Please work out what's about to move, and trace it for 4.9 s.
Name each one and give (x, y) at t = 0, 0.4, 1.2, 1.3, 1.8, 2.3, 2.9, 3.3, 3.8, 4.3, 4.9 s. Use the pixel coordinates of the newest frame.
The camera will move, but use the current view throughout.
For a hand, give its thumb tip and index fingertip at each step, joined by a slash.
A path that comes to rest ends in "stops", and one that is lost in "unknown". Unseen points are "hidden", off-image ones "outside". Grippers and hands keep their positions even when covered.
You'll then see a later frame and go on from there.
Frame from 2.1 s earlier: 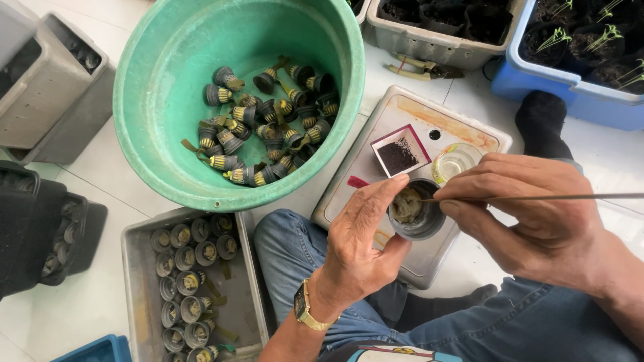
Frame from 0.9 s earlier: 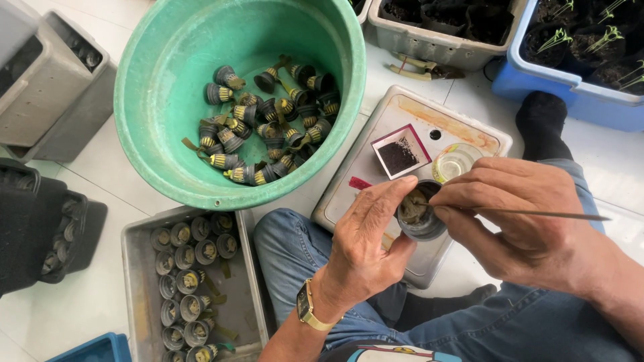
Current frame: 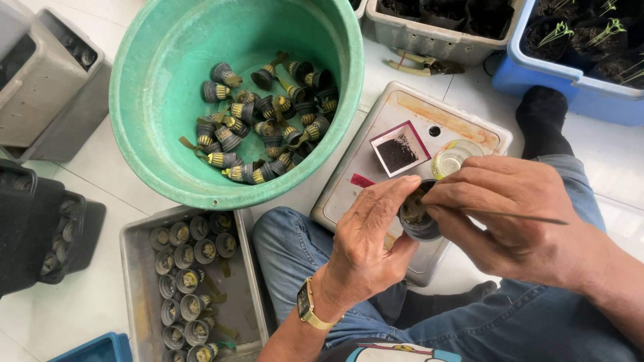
thin wooden stick: (495, 213) (566, 156) (479, 159) (478, 151) (488, 107) (487, 116) (477, 122) (455, 118) (428, 114) (422, 126) (421, 129)
grey net pot with growing plug: (422, 210) (424, 217) (428, 201) (425, 198) (322, 159) (312, 165) (313, 163) (315, 160) (319, 160) stops
left hand: (411, 227)/(410, 177) (409, 235)/(416, 180) (410, 215)/(430, 172) (404, 212)/(428, 169) (332, 179)/(316, 128) (318, 183)/(306, 140) (318, 181)/(310, 139) (320, 177)/(312, 136) (323, 179)/(318, 133) stops
right hand: (435, 217)/(434, 198) (478, 174)/(470, 159) (439, 176)/(426, 167) (446, 167)/(433, 161) (468, 118)/(465, 112) (470, 120)/(470, 116) (463, 128)/(463, 121) (461, 126)/(460, 121) (428, 117)/(426, 112) (417, 130)/(413, 130) (413, 135)/(410, 132)

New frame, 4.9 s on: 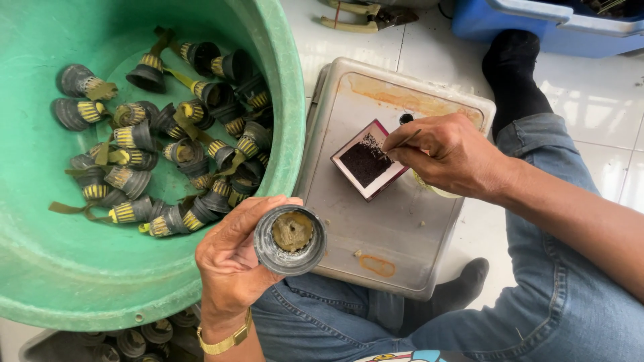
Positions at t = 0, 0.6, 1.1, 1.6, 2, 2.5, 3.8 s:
thin wooden stick: (402, 143) (401, 147) (454, 107) (422, 127) (397, 148) (440, 118) outside
grey net pot with growing plug: (290, 239) (291, 237) (288, 233) (287, 232) (288, 237) (288, 226) outside
left hand: (299, 263)/(280, 200) (300, 261)/(281, 198) (295, 261)/(276, 195) (294, 262)/(274, 197) (294, 267)/(272, 200) (297, 258)/(274, 193) outside
right hand: (393, 152)/(388, 147) (392, 159)/(387, 154) (440, 122)/(431, 124) (411, 142)/(403, 138) (391, 159)/(385, 150) (427, 136)/(417, 130) outside

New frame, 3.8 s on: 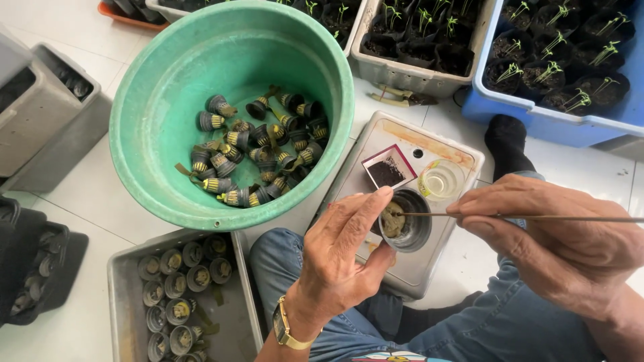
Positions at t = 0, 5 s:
grey net pot with growing plug: (404, 219) (204, 284)
left hand: (389, 243)/(384, 190) (220, 286)/(186, 281)

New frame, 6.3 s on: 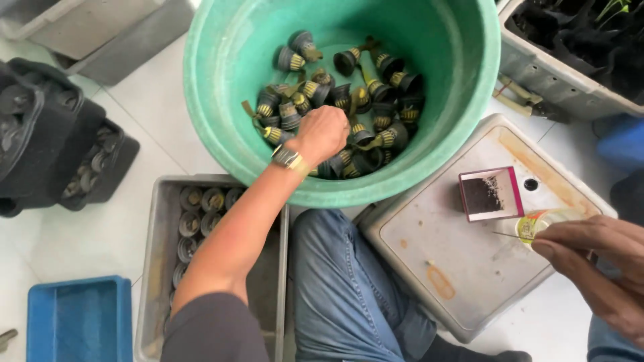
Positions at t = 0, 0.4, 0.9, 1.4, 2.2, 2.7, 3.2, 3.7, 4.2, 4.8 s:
thin wooden stick: (538, 238) (562, 239) (616, 244) (588, 295) outside outside outside outside outside outside
grey and yellow net pot with wick: hidden (346, 102) (384, 108) (571, 206) (579, 294) (580, 304) (577, 298) (578, 291) (578, 291) (588, 295)
left hand: (341, 132)/(338, 130) (349, 127)/(338, 115) (387, 125)/(381, 119) (565, 248)/(578, 211) (546, 295)/(619, 231) (530, 305)/(594, 257) (539, 302)/(591, 260) (535, 293)/(590, 246) (538, 296)/(586, 247) (545, 295)/(620, 262)
right hand: (544, 252)/(540, 240) (564, 260)/(565, 246) (576, 255)/(573, 235) (565, 317)/(559, 300) outside outside outside/(636, 345) outside outside (630, 359)/outside

